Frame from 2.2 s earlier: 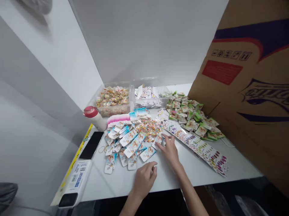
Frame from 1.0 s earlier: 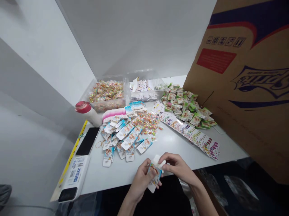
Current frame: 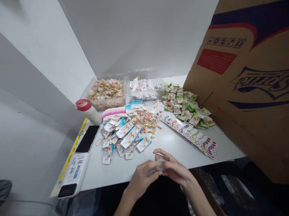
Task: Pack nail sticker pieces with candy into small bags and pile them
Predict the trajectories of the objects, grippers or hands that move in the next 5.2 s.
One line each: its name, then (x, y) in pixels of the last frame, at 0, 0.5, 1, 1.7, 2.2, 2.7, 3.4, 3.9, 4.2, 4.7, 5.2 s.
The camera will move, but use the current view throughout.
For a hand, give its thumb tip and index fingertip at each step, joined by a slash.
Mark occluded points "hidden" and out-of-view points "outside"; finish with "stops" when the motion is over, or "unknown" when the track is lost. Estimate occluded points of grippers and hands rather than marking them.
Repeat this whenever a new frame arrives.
small blue-and-white printed bag: (158, 166) (152, 170) (152, 171) (148, 138) stops
small blue-and-white printed bag: hidden hidden hidden hidden (139, 105) (145, 147) (152, 166) (150, 164) (156, 165) (155, 167) (157, 170)
left hand: (160, 173)/(160, 169) (158, 168)/(155, 163) (155, 164)/(152, 162) (147, 155)/(144, 149) (148, 153)/(147, 148) (140, 144)/(149, 139) (151, 158)/(163, 167) (149, 154)/(161, 161) (157, 163)/(163, 166) (157, 161)/(159, 158) (157, 164)/(160, 162)
right hand: (161, 168)/(154, 153) (156, 162)/(155, 160) (157, 163)/(153, 162) (149, 114)/(147, 112) (140, 104)/(142, 104) (152, 147)/(153, 143) (158, 151)/(159, 151) (156, 163)/(155, 156) (157, 166)/(160, 162) (162, 152)/(158, 157) (158, 160)/(161, 157)

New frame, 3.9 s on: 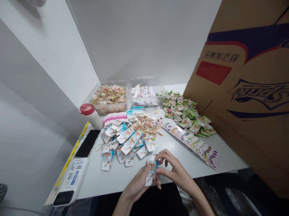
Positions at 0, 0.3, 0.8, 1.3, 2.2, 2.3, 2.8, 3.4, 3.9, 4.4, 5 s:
small blue-and-white printed bag: (151, 172) (157, 173) (156, 175) (157, 178) (152, 177) (151, 174) (146, 141) stops
small blue-and-white printed bag: hidden hidden hidden hidden hidden hidden (141, 112) (142, 124) (150, 166) (148, 171) (153, 172)
left hand: (149, 161)/(162, 169) (158, 171)/(164, 174) (158, 169)/(159, 166) (158, 172)/(160, 170) (150, 165)/(151, 166) (148, 163)/(149, 161) (144, 162)/(143, 156) (144, 159)/(147, 155) (146, 160)/(158, 160) (152, 169)/(155, 165) (156, 174)/(152, 160)
right hand: (156, 170)/(156, 163) (157, 173)/(161, 170) (163, 159)/(158, 164) (159, 168)/(161, 164) (156, 170)/(152, 166) (154, 164)/(151, 162) (143, 114)/(144, 111) (147, 122)/(146, 120) (154, 167)/(151, 156) (152, 174)/(150, 161) (158, 159)/(154, 165)

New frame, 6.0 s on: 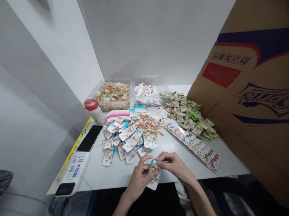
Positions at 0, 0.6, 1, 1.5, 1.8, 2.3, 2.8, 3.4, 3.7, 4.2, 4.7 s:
small blue-and-white printed bag: (154, 174) (159, 165) (159, 162) (156, 165) stops
long nail sticker strip: hidden (188, 138) (185, 136) (164, 148) (155, 153) (149, 180) (149, 182) (151, 146) (148, 167) (151, 168) (150, 151)
left hand: (157, 172)/(152, 158) (160, 162)/(160, 157) (158, 158)/(158, 149) (166, 162)/(155, 141) (150, 158)/(151, 154) (142, 151)/(144, 151) (144, 150)/(144, 153) (147, 153)/(150, 153) (142, 152)/(147, 147) (145, 152)/(148, 148) (149, 156)/(152, 147)
right hand: (156, 163)/(156, 164) (175, 140)/(175, 134) (181, 135)/(183, 130) (163, 149)/(164, 134) (158, 158)/(155, 151) (155, 151)/(147, 150) (154, 163)/(146, 152) (152, 152)/(150, 149) (158, 159)/(149, 155) (154, 166)/(150, 158) (152, 153)/(151, 142)

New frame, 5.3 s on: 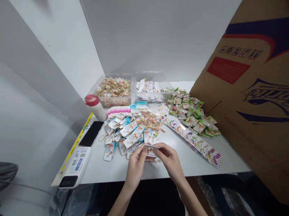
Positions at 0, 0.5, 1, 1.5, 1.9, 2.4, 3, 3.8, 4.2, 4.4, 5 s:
small blue-and-white printed bag: (157, 161) (157, 161) (157, 161) (157, 161) (157, 161) (163, 163) (159, 162) (156, 164) (155, 165) (153, 165) (153, 170)
long nail sticker strip: (151, 150) (149, 156) (151, 155) (151, 152) (156, 155) (168, 154) (166, 153) (155, 160) hidden hidden hidden
small wrapped candy: hidden hidden (159, 123) (154, 148) (154, 154) hidden hidden hidden hidden hidden hidden
left hand: (149, 148)/(150, 143) (145, 150)/(149, 148) (148, 151)/(149, 150) (147, 151)/(146, 147) (152, 155)/(154, 152) (156, 162)/(165, 159) (157, 157)/(161, 155) (155, 159)/(155, 154) (155, 164)/(155, 162) (153, 162)/(153, 160) (153, 163)/(150, 156)
right hand: (155, 149)/(153, 149) (156, 155)/(149, 156) (159, 123)/(159, 123) (155, 149)/(154, 147) (158, 152)/(157, 153) (170, 151)/(169, 154) (168, 150)/(166, 150) (159, 158)/(154, 157) (158, 157)/(156, 150) (156, 157)/(155, 161) (154, 161)/(157, 162)

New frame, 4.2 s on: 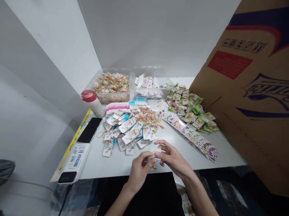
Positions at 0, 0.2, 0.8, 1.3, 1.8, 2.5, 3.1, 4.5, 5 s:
small blue-and-white printed bag: (154, 161) (152, 161) (151, 165) (153, 169) (152, 171) (150, 168) (192, 109) (190, 110) (190, 110)
left hand: (154, 159)/(154, 157) (152, 157)/(152, 155) (152, 158)/(149, 152) (152, 161)/(149, 161) (153, 164)/(150, 163) (149, 158)/(150, 157) (149, 153)/(148, 146) (149, 154)/(150, 150) (149, 154)/(151, 151)
right hand: (157, 153)/(155, 145) (155, 153)/(154, 157) (152, 157)/(156, 157) (153, 159)/(159, 160) (153, 161)/(159, 163) (154, 163)/(153, 163) (190, 117)/(192, 113) (173, 113)/(174, 108) (180, 119)/(180, 114)

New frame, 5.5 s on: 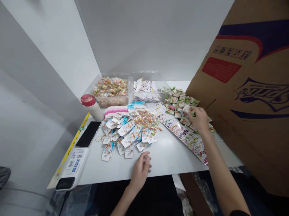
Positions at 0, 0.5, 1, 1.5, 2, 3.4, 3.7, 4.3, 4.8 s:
long nail sticker strip: (185, 135) (182, 133) (171, 138) (155, 148) (153, 171) (150, 180) (149, 176) (146, 144) (146, 154)
left hand: (148, 157)/(150, 154) (148, 158)/(150, 155) (160, 161)/(148, 141) (151, 156)/(153, 149) (137, 145)/(147, 145) (139, 148)/(148, 146) (141, 147)/(144, 143) (144, 151)/(148, 150) (139, 149)/(143, 146)
right hand: (188, 113)/(189, 107) (179, 134)/(181, 130) (173, 140)/(179, 123) (160, 152)/(156, 150) (154, 147)/(150, 146) (154, 150)/(148, 153) (151, 161)/(143, 150) (149, 151)/(147, 145) (149, 158)/(146, 155)

